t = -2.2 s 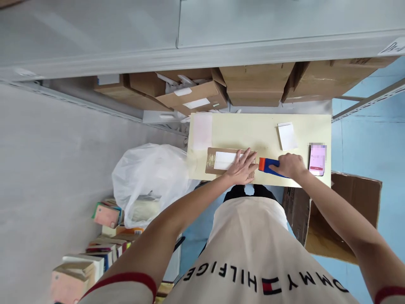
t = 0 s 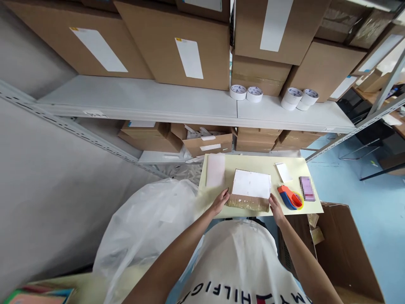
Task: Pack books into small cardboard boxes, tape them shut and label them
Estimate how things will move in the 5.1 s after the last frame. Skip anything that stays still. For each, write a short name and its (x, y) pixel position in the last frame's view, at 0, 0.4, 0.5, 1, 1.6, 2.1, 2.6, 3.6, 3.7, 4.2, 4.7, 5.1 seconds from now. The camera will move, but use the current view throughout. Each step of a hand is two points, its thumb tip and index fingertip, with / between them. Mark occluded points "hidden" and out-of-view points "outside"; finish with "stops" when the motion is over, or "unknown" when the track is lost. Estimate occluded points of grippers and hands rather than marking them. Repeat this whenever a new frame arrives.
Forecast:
small cardboard box: (250, 191) (252, 189) (251, 187) (252, 193) (255, 191) (254, 190) (256, 192) (256, 188) (255, 188) (255, 191) (259, 189) (257, 186)
book in white foam wrap: (215, 170) (215, 170) (215, 170) (215, 170) (215, 170) (215, 170) (215, 168) (214, 158) (225, 159) (255, 185) (255, 189) (255, 189)
left hand: (231, 191)/(231, 187) (236, 191)/(231, 179) (233, 186)/(232, 181) (238, 192)/(238, 185) (243, 206)/(237, 181) (244, 207)/(234, 183) (215, 187)/(213, 179) (207, 167)/(206, 161) (215, 168)/(216, 162) (245, 188)/(250, 183) (235, 182)/(229, 175) (245, 222)/(242, 191)
right hand: (269, 195)/(268, 191) (265, 198)/(278, 184) (266, 196)/(277, 184) (265, 205)/(255, 202) (266, 204)/(275, 192) (258, 187)/(266, 173) (234, 206)/(232, 196) (245, 197)/(247, 185) (262, 192)/(270, 182) (269, 196)/(279, 183) (278, 193)/(285, 181) (277, 211)/(268, 191)

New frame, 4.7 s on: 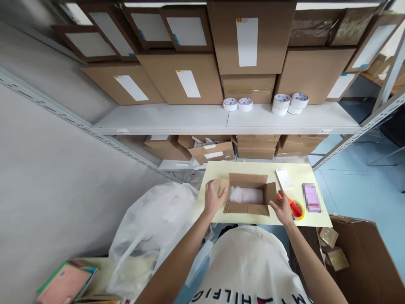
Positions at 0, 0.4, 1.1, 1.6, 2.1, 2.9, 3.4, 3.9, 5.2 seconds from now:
orange and blue tape dispenser: (293, 208) (293, 208) (293, 208) (293, 208) (289, 202) (256, 183) (257, 184) (260, 185) (282, 185)
left hand: (225, 187)/(220, 180) (232, 228)/(234, 196) (227, 199)/(222, 188) (244, 200)/(243, 185) (246, 200)/(244, 186) (246, 198)/(245, 187) (244, 178)/(246, 182) (223, 183)/(223, 188) (238, 205)/(238, 180)
right hand: (270, 200)/(280, 187) (270, 220)/(261, 198) (261, 184)/(260, 180) (264, 191)/(264, 183) (283, 207)/(288, 208) (254, 173)/(265, 181) (254, 174)/(265, 182) (256, 178)/(265, 184) (276, 180)/(285, 186)

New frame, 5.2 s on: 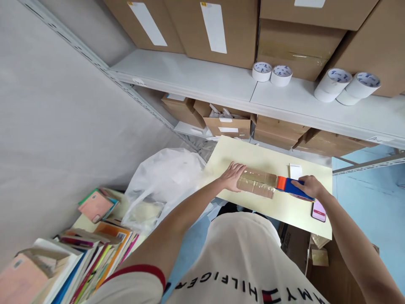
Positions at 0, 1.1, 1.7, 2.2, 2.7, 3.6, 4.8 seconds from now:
small cardboard box: (256, 182) (243, 176) (247, 177) (238, 177) (226, 177) (227, 172) (236, 167)
orange and blue tape dispenser: (294, 187) (272, 185) (290, 201) stops
left hand: (241, 191)/(247, 167) (258, 199)/(263, 183) (238, 177)/(230, 160) (223, 170)/(226, 166) (220, 172)/(218, 162) (219, 178)/(216, 164) (242, 192)/(252, 169)
right hand: (288, 181)/(296, 189) (269, 182)/(274, 184) (284, 207)/(286, 202) (248, 192)/(262, 177) (243, 183)/(247, 178) (242, 190)/(245, 184) (282, 203)/(286, 203)

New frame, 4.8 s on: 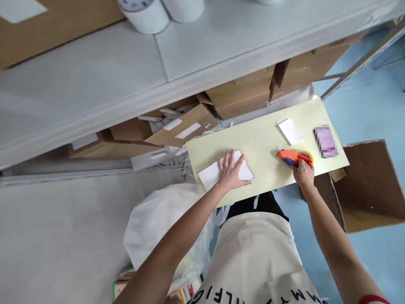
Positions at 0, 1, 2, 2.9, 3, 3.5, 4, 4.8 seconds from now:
small cardboard box: (225, 172) (236, 174) (237, 174) (238, 165) (238, 165) (240, 163) (228, 162) (228, 164)
orange and blue tape dispenser: (296, 159) (284, 175) (272, 183) (263, 155) (263, 156) (272, 199) (262, 156) (257, 176)
left hand: (249, 184)/(243, 155) (249, 151)/(248, 153) (247, 178)/(252, 169) (241, 148)/(240, 137) (241, 148)/(240, 137) (242, 146)/(240, 136) (242, 161)/(239, 146) (234, 157)/(224, 144)
right hand: (292, 165)/(294, 162) (284, 167)/(287, 180) (273, 175)/(271, 189) (267, 148)/(263, 148) (267, 157)/(263, 148) (278, 209)/(273, 189) (265, 158)/(263, 149) (262, 181)/(264, 167)

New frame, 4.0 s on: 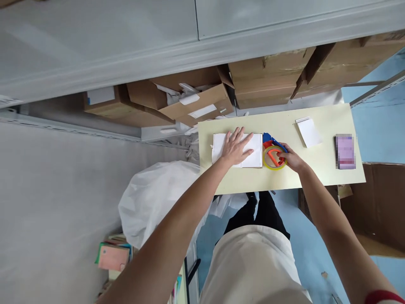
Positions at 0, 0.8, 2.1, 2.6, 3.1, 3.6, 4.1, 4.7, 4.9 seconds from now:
orange and blue tape dispenser: (274, 152) (264, 171) (268, 153) (265, 189) (275, 186) (275, 197) outside outside outside
left hand: (252, 151)/(253, 135) (245, 145)/(237, 130) (257, 159)/(249, 136) (259, 159)/(250, 134) (235, 173)/(232, 158) (277, 222)/(259, 185) outside (262, 73)/(227, 16) (226, 140)/(197, 116)
right hand: (278, 154)/(276, 144) (268, 177)/(272, 164) (271, 156)/(266, 144) (268, 194)/(260, 177) (281, 208)/(284, 179) (275, 230)/(295, 223) (323, 43)/outside (295, 85)/(312, 44) (278, 144)/(273, 125)

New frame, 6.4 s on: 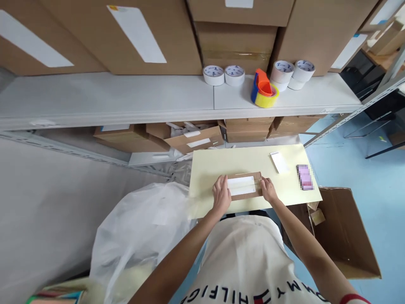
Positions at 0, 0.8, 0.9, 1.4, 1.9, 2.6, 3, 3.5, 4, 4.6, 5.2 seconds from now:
white label sheet: (278, 162) (279, 165) (280, 164) (281, 157) (275, 146) (270, 152) (270, 149) (273, 169) (246, 223) (243, 241) (235, 239)
left hand: (227, 189)/(228, 175) (274, 178)/(275, 175) (273, 179)/(274, 176) (277, 169)/(276, 161) (271, 145)/(265, 148) (275, 153)/(277, 156) (269, 142)/(267, 143) (269, 179)/(262, 169) (243, 225)/(240, 213) (239, 247)/(239, 237) (242, 247)/(240, 237)
right hand: (262, 179)/(260, 176) (282, 177)/(276, 171) (284, 176)/(276, 173) (283, 166)/(283, 170) (281, 155)/(279, 160) (280, 163)/(278, 166) (285, 165)/(285, 160) (279, 169)/(281, 174) (245, 222)/(243, 216) (245, 236)/(243, 227) (245, 247)/(242, 242)

